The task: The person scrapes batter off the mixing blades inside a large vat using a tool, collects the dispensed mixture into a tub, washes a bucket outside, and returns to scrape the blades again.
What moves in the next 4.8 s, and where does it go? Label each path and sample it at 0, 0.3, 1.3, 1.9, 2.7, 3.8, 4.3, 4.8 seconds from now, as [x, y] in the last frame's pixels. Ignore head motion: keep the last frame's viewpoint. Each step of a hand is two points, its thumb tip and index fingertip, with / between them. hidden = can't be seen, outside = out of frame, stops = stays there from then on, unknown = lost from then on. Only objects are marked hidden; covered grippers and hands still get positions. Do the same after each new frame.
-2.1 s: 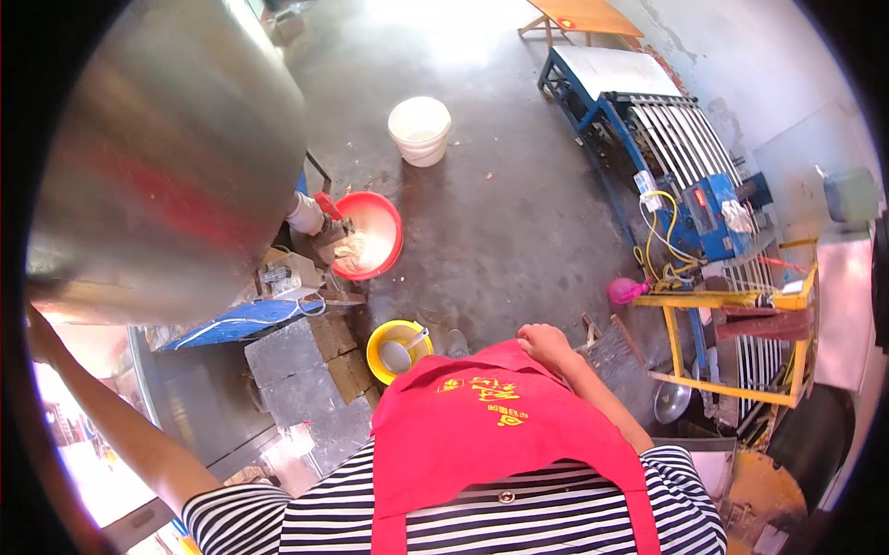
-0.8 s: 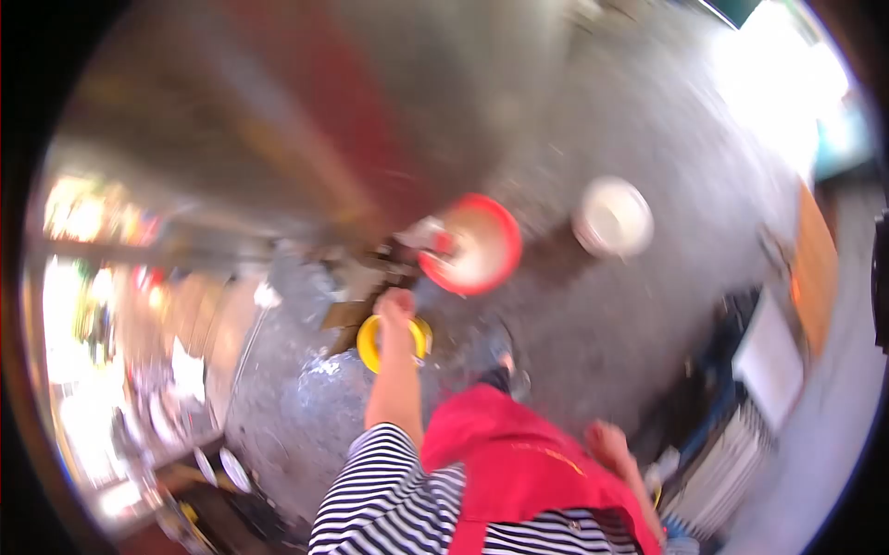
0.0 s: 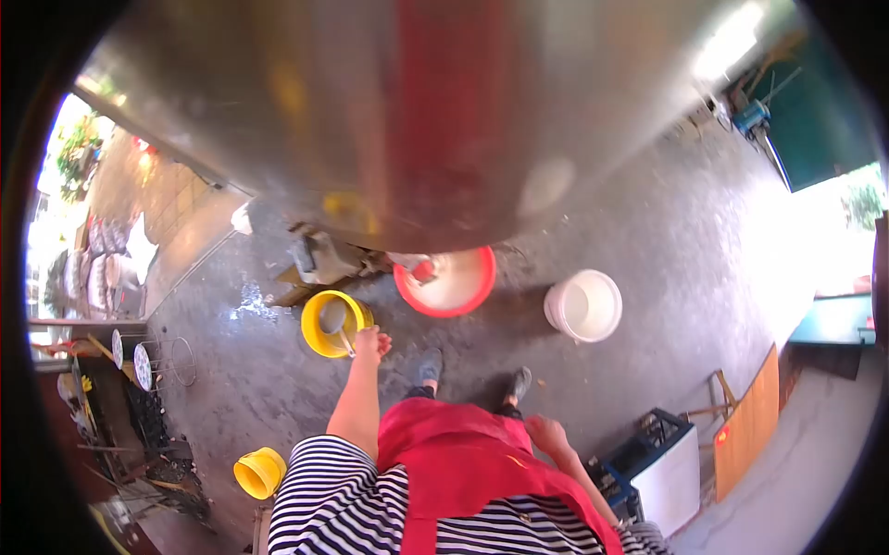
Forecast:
red bucket of white batter: [446, 277] [446, 277] [448, 269] [433, 298] [424, 365] [415, 371] [393, 371] [402, 368]
plain white bucket: [583, 305] [583, 305] [576, 281] [489, 234] [428, 282] stops
left hand: [375, 327]/[378, 328] [418, 341]/[418, 343] [454, 306]/[455, 306] [416, 333]/[414, 333] [428, 410]/[425, 408] [379, 393]/[379, 394] [422, 401]/[422, 402] [448, 412]/[448, 409]
right hand: [526, 425]/[529, 424] [552, 401]/[554, 404] [583, 306]/[585, 307] [485, 255]/[496, 242] [462, 282]/[463, 278] [350, 268]/[350, 278] [382, 316]/[383, 315] [418, 343]/[406, 329]

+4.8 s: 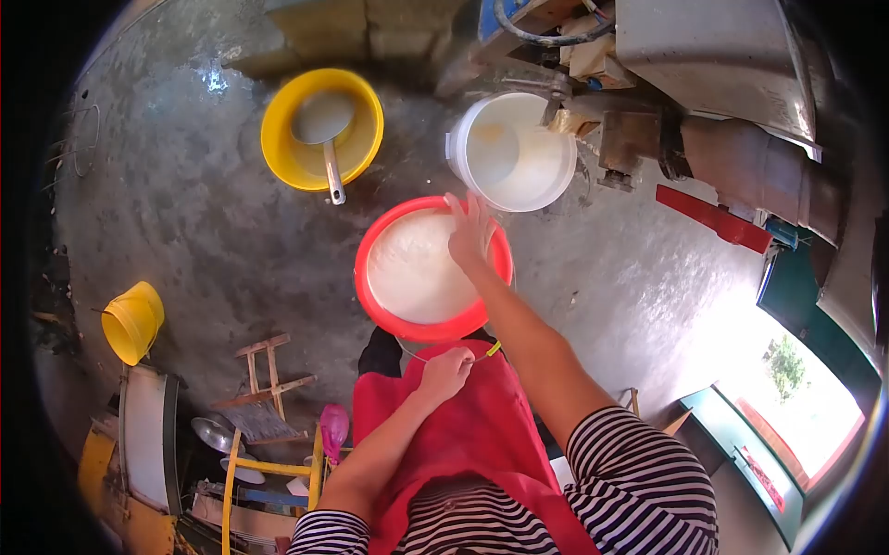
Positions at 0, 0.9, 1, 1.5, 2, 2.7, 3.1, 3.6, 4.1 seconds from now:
red bucket of white batter: [432, 269] [431, 264] [432, 261] [380, 292] [155, 310] hidden hidden hidden hidden
left hand: [469, 363]/[469, 359] [450, 358]/[448, 355] [453, 357]/[450, 351] [350, 393]/[353, 382] [96, 397]/[101, 390] unknown
right hand: [456, 230]/[450, 199] [455, 355]/[468, 339] [451, 357]/[464, 342] [312, 404]/[349, 382] [68, 423]/[85, 397] unknown

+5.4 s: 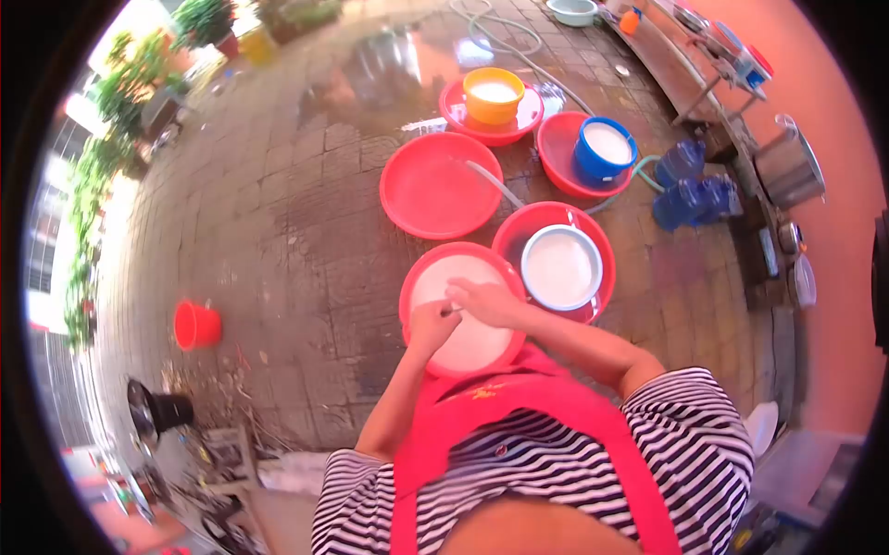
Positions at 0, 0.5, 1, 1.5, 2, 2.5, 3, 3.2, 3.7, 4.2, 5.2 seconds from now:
red bucket of white batter: [463, 309] [419, 202] [423, 169] [437, 165] [544, 165] stops
left hand: [457, 314]/[449, 317] [404, 186]/[397, 189] [403, 147]/[405, 149] [408, 153]/[408, 152] [423, 271]/[425, 270] [482, 235]/[485, 244] [542, 332]/[539, 336] [609, 390]/[606, 396] [693, 419]/[697, 407] [740, 527]/[743, 525] unknown
right hand: [450, 303]/[448, 295] [408, 156]/[415, 160] [408, 133]/[420, 140] [421, 147]/[434, 151] [502, 282]/[497, 280] [507, 245]/[503, 241] [522, 327]/[521, 325] [597, 368]/[600, 373] outside outside outside

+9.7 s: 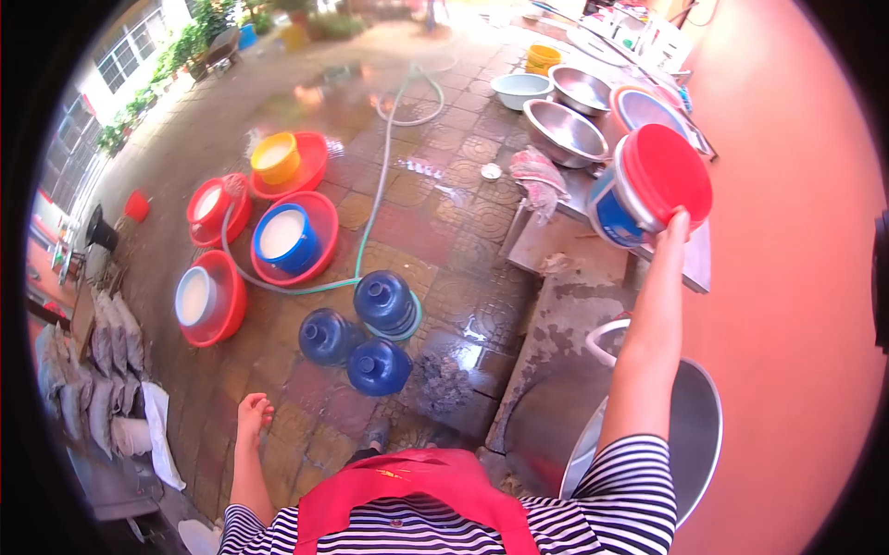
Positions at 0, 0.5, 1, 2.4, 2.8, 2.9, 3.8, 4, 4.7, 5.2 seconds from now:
white bucket with blue label: [625, 205] [498, 259] [379, 426] [398, 485] [334, 441] [302, 434] [202, 402] [192, 397] [214, 378] [209, 381]
empty red bucket: [667, 176] [546, 284] [374, 438] outside outside outside hidden hidden hidden hidden
left hand: [266, 400]/[267, 395] [401, 293]/[410, 288] [351, 377]/[355, 382] [365, 478]/[380, 467] [295, 440]/[300, 425] [261, 434]/[265, 421] [185, 402]/[191, 413] [176, 395]/[183, 408] [205, 383]/[207, 390] [201, 389]/[202, 395]
right hand: [674, 206]/[675, 219] [568, 342]/[586, 324] [407, 477]/[429, 462] outside outside outside [217, 345]/[222, 346] [190, 333]/[195, 335] [236, 320]/[235, 321] [216, 304]/[217, 305]

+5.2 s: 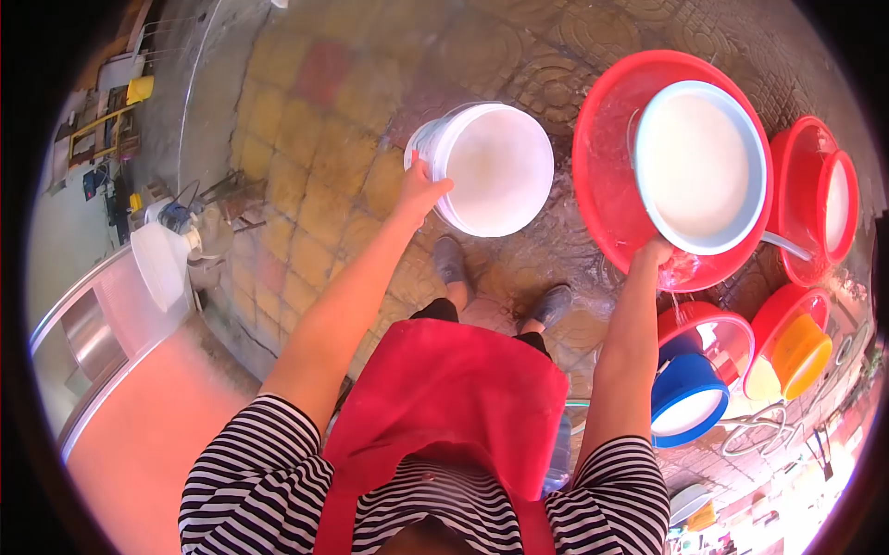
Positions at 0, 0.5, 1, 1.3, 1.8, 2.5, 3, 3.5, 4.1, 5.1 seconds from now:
white bucket with blue label: [482, 168] [419, 200] [228, 226] [148, 213] [83, 163] [105, 99] [104, 182] [93, 275] [98, 291] [87, 173]
left hand: [449, 183]/[435, 178] [358, 225]/[348, 192] [212, 277]/[209, 201] [140, 246]/[143, 194] [81, 183]/[85, 153] [95, 137]/[106, 131] [110, 217]/[116, 207] [105, 260]/[102, 256] [101, 273]/[105, 272] [83, 185]/[86, 189]
right hand: [665, 216]/[664, 207] [456, 201]/[455, 196] [327, 175]/[332, 160] [266, 251]/[286, 234] [213, 179]/[225, 170] unknown

